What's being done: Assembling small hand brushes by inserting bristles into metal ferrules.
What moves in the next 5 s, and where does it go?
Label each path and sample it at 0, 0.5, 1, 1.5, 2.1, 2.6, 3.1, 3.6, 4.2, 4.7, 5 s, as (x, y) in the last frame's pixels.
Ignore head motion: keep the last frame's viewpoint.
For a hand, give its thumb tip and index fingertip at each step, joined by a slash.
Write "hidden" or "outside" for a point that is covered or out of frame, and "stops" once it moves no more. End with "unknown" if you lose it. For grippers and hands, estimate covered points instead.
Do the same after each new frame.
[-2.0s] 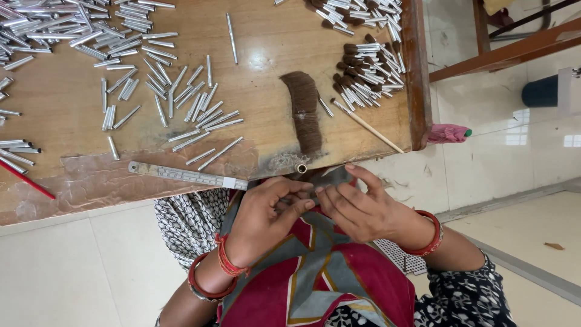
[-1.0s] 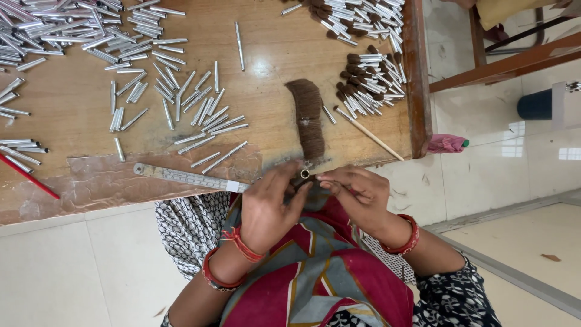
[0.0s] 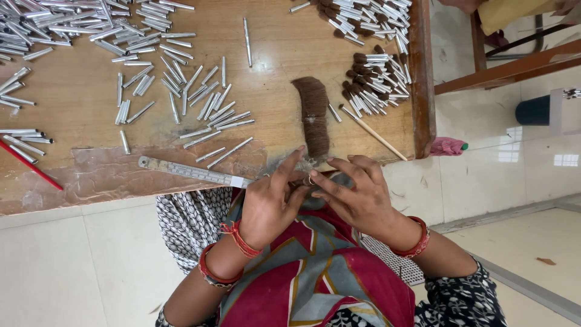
silver metal ferrule: (124, 142) (124, 142) (124, 142) (124, 142) (124, 142) (124, 142) (124, 142) (124, 142) (124, 142) (234, 179) (306, 204)
small tuft of brown bristles: (310, 180) (316, 172) (314, 172) (310, 173) (306, 168) (318, 186) (312, 200) (313, 209) (314, 217) (316, 210) (318, 206)
left hand: (305, 188)/(299, 148) (302, 188)/(297, 161) (314, 184)/(301, 167) (306, 183)/(301, 172) (302, 180)/(300, 169) (307, 198)/(313, 194) (311, 206)/(315, 209) (312, 214)/(311, 213) (289, 204)/(291, 206) (169, 152)/(162, 150) (303, 202)/(304, 190)
right hand: (318, 194)/(313, 173) (320, 178)/(316, 162) (321, 180)/(311, 161) (317, 181)/(309, 163) (310, 177)/(307, 164) (330, 194)/(325, 186) (328, 209)/(322, 201) (325, 221)/(315, 200) (329, 215)/(317, 210) (328, 207)/(320, 203) (334, 211)/(329, 206)

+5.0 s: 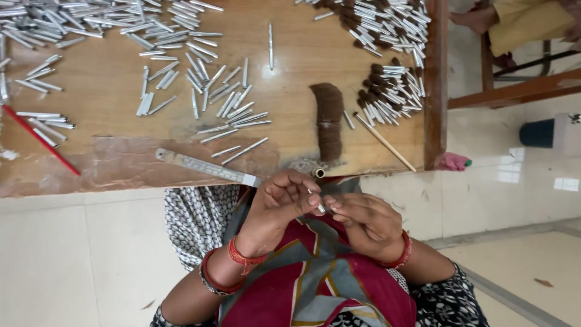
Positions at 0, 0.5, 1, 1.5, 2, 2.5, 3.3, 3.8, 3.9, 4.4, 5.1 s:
thin wooden stick tool: (385, 142) (385, 142) (385, 142) (385, 142) (385, 142) (385, 142) (382, 142) (350, 190) (348, 191) (351, 188) (393, 147)
silver metal ferrule: (316, 202) (325, 208) (315, 195) (316, 199) (317, 201) (316, 199) (301, 182) (299, 172) (301, 172) (301, 168) (318, 187)
left hand: (313, 200)/(315, 188) (317, 201)/(315, 197) (310, 194)/(306, 190) (311, 198)/(309, 193) (312, 202)/(308, 194) (308, 203)/(306, 196) (302, 186)/(302, 178) (299, 174)/(299, 167) (300, 175)/(300, 169) (301, 176)/(297, 166) (320, 194)/(317, 187)
right hand: (342, 212)/(338, 205) (335, 212)/(336, 206) (332, 206)/(329, 192) (332, 212)/(326, 192) (331, 215)/(331, 197) (331, 216)/(339, 191) (367, 161)/(370, 148) (353, 199)/(345, 186) (351, 198)/(344, 186) (350, 194)/(344, 183) (327, 192)/(328, 182)

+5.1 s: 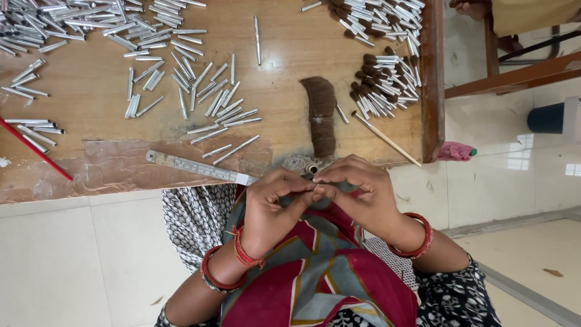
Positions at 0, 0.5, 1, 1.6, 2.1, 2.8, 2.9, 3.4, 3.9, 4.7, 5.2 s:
silver metal ferrule: (312, 185) (318, 187) (311, 194) (267, 191) (267, 190) hidden hidden hidden hidden hidden hidden
small tuft of brown bristles: hidden hidden hidden hidden hidden hidden hidden (330, 157) (332, 163) (325, 170) (321, 193)
left hand: (315, 193)/(311, 186) (316, 196)/(318, 187) (302, 205)/(301, 196) (232, 194)/(230, 180) (233, 197)/(233, 181) (322, 146)/(318, 91) (327, 150)/(331, 89) (328, 154)/(332, 82) (327, 157)/(336, 83) (290, 153)/(275, 117) (318, 201)/(321, 187)
right hand: (322, 191)/(323, 180) (324, 186)/(327, 182) (318, 203)/(315, 195) (279, 200)/(266, 189) (278, 199)/(265, 189) (363, 170)/(343, 157) (353, 181)/(333, 166) (351, 174)/(337, 161) (340, 171)/(335, 162) (343, 178)/(332, 163) (337, 204)/(331, 191)

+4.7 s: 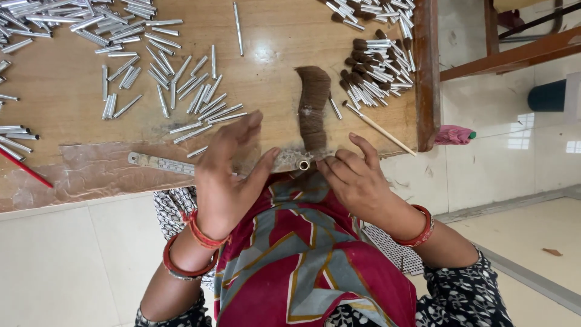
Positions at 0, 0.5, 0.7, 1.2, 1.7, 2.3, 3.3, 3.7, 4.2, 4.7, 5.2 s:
small brass shaping cup: (303, 165) (303, 165) (303, 165) (303, 165) (313, 170) (309, 173) (308, 170) (312, 173) (308, 169) stops
small tuft of brown bristles: (315, 167) (310, 192) (311, 195) (312, 198) (317, 169) (309, 172) (307, 169) (312, 173) (308, 168) (303, 163) (314, 169)
left hand: (273, 154)/(254, 118) (307, 201)/(309, 186) (306, 197)/(306, 192) (308, 201)/(310, 200) (305, 178)/(307, 162) (300, 181)/(300, 160) (297, 184)/(289, 165) (309, 184)/(299, 165) (305, 179)/(300, 166) (300, 175)/(297, 162) (307, 187)/(297, 169)
right hand: (333, 174)/(321, 160) (327, 203)/(320, 190) (322, 200)/(317, 193) (324, 203)/(317, 195) (326, 173)/(324, 165) (317, 189)/(317, 161) (314, 177)/(309, 162) (318, 179)/(308, 160) (315, 175)/(307, 157) (307, 175)/(304, 157) (321, 172)/(320, 166)

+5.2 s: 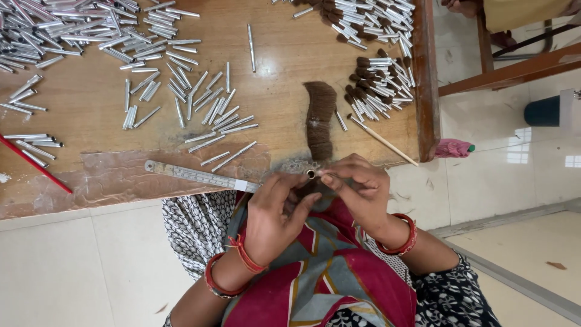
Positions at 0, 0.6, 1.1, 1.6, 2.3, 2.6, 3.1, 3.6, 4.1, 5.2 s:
silver metal ferrule: (190, 108) (190, 108) (190, 108) (190, 108) (247, 152) (273, 171) (317, 204) (314, 206) (310, 195) (314, 199)
small tuft of brown bristles: (319, 175) (318, 201) (310, 204) (312, 211) (323, 206) (325, 205) (326, 207) (323, 208) (320, 197) (325, 201)
left hand: (312, 193)/(302, 175) (313, 206)/(319, 208) (304, 205)/(307, 204) (311, 210)/(314, 214) (193, 110)/(187, 110) (209, 130)/(207, 124) (306, 199)/(304, 194) (306, 200)/(306, 198) (302, 194)/(302, 191) (305, 198)/(302, 192)
right hand: (326, 179)/(325, 173) (331, 209)/(326, 201) (332, 206)/(320, 189) (327, 213)/(317, 204) (332, 206)/(327, 200) (339, 203)/(331, 196) (334, 210)/(335, 204) (329, 211)/(329, 203) (328, 199)/(323, 185) (331, 209)/(326, 194)

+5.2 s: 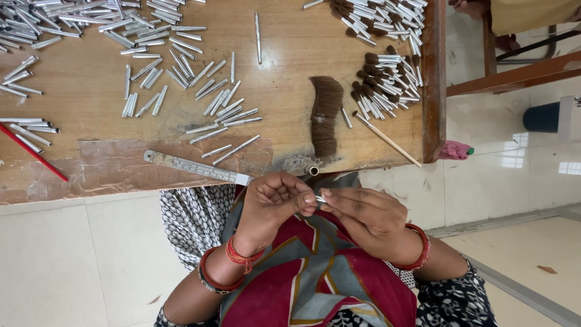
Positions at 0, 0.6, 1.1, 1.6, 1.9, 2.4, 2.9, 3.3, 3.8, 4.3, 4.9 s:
thin wooden stick tool: (388, 139) (388, 139) (387, 138) (347, 188) (343, 190) (373, 164) (387, 142) stops
silver metal ferrule: (315, 198) (316, 194) (297, 176) (294, 168) (300, 173) (294, 167) (318, 185) (318, 186) (320, 187) (291, 201) (263, 192)
left hand: (306, 196)/(304, 190) (307, 197)/(304, 191) (299, 182)/(297, 175) (294, 172)/(292, 165) (299, 176)/(297, 168) (295, 177)/(291, 165) (317, 193)/(314, 182) (318, 195)/(316, 187) (317, 196)/(316, 187) (280, 219)/(282, 212) (230, 191)/(226, 179)
right hand: (332, 209)/(329, 193) (321, 214)/(326, 188) (365, 155)/(370, 139) (351, 194)/(344, 184) (344, 196)/(337, 185) (365, 169)/(362, 157) (324, 190)/(325, 178) (323, 186)/(327, 181) (325, 187)/(328, 183) (300, 206)/(296, 197) (278, 199)/(265, 190)

